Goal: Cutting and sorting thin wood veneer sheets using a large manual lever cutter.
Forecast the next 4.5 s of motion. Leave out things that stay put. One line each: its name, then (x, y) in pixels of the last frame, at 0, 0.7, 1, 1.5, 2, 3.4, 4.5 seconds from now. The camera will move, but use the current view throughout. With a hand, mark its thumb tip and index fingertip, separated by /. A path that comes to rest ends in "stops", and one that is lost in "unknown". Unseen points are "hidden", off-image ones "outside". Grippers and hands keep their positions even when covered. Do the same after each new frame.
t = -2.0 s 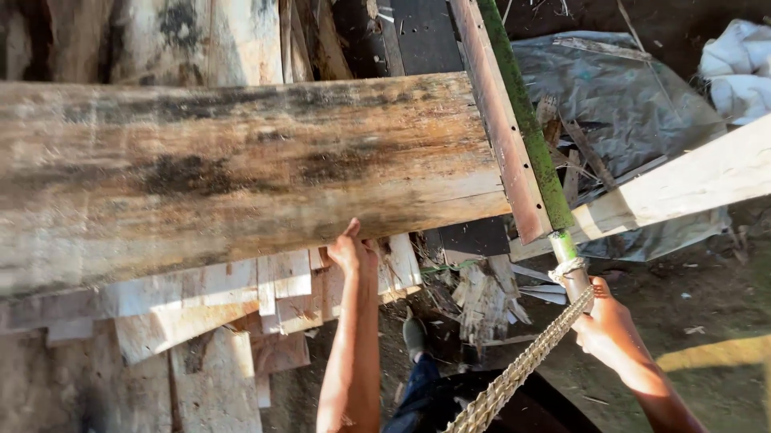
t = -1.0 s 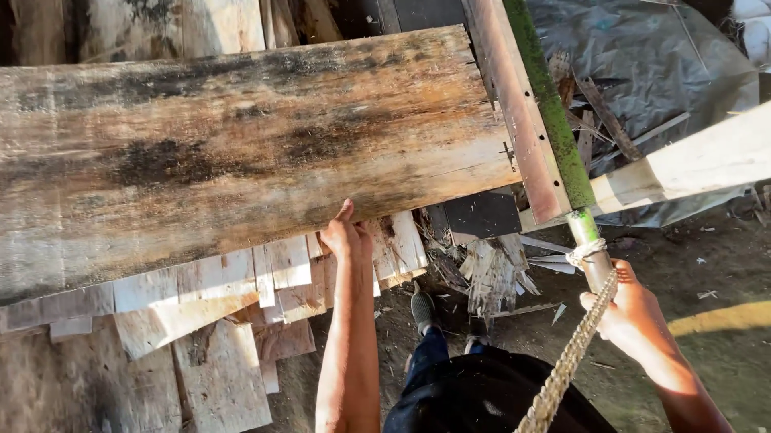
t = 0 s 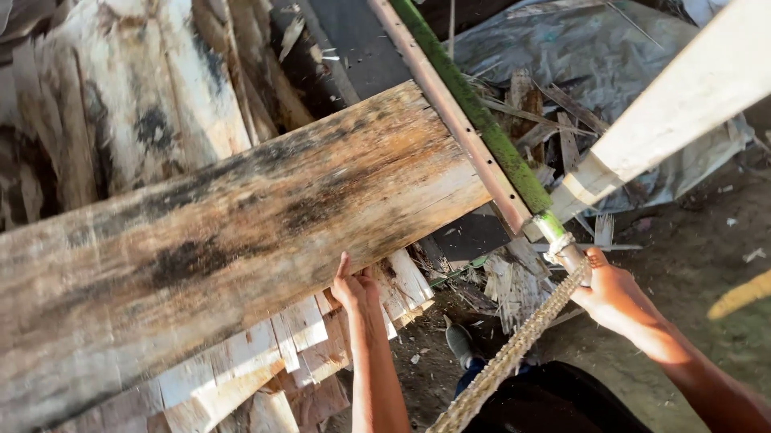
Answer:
wide veneer sheet with black stains: (247, 241) (243, 251) (243, 251) (214, 250) (174, 274) (202, 399) outside
green cutter lever with blade: (476, 132) (471, 92) (453, 139) (456, 114) (447, 96) hidden hidden
left hand: (342, 256)/(343, 252) (673, 312)/(668, 263) (595, 307)/(590, 281) (383, 257)/(384, 262) (329, 285)/(335, 282) (268, 431)/(259, 425) outside
right hand: (566, 283)/(582, 261) (600, 286)/(591, 268) (567, 317)/(562, 315) (555, 283)/(557, 274) (552, 256)/(552, 253) (425, 276)/(411, 266) outside/(411, 429)

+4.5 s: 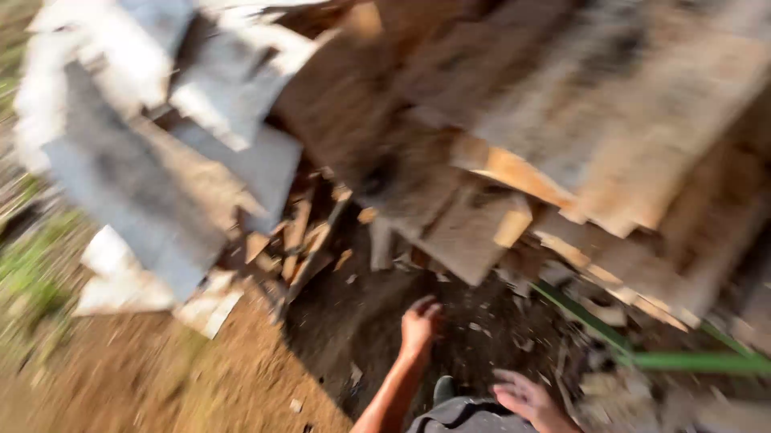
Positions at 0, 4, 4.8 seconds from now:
left hand: (437, 306)/(435, 297) outside (700, 295)/(699, 290)
right hand: (504, 390)/(497, 372) outside outside

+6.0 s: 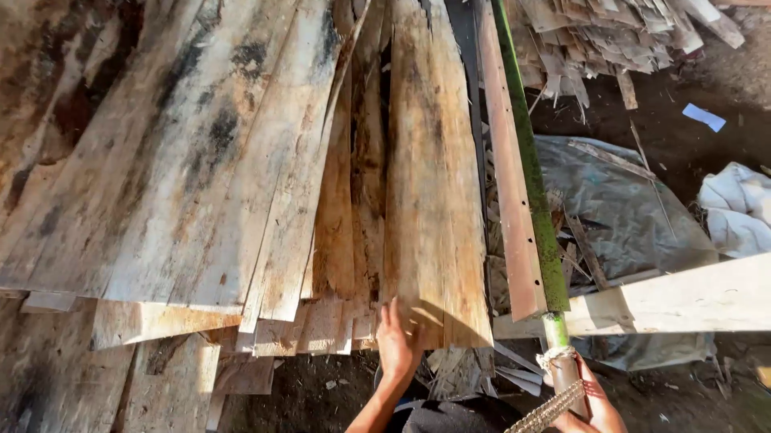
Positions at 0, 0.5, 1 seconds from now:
narrow tan veneer sheet: (434, 186) (439, 185) (454, 175)
left hand: (420, 320)/(400, 295) (401, 306)/(388, 294) (419, 290)/(410, 265)

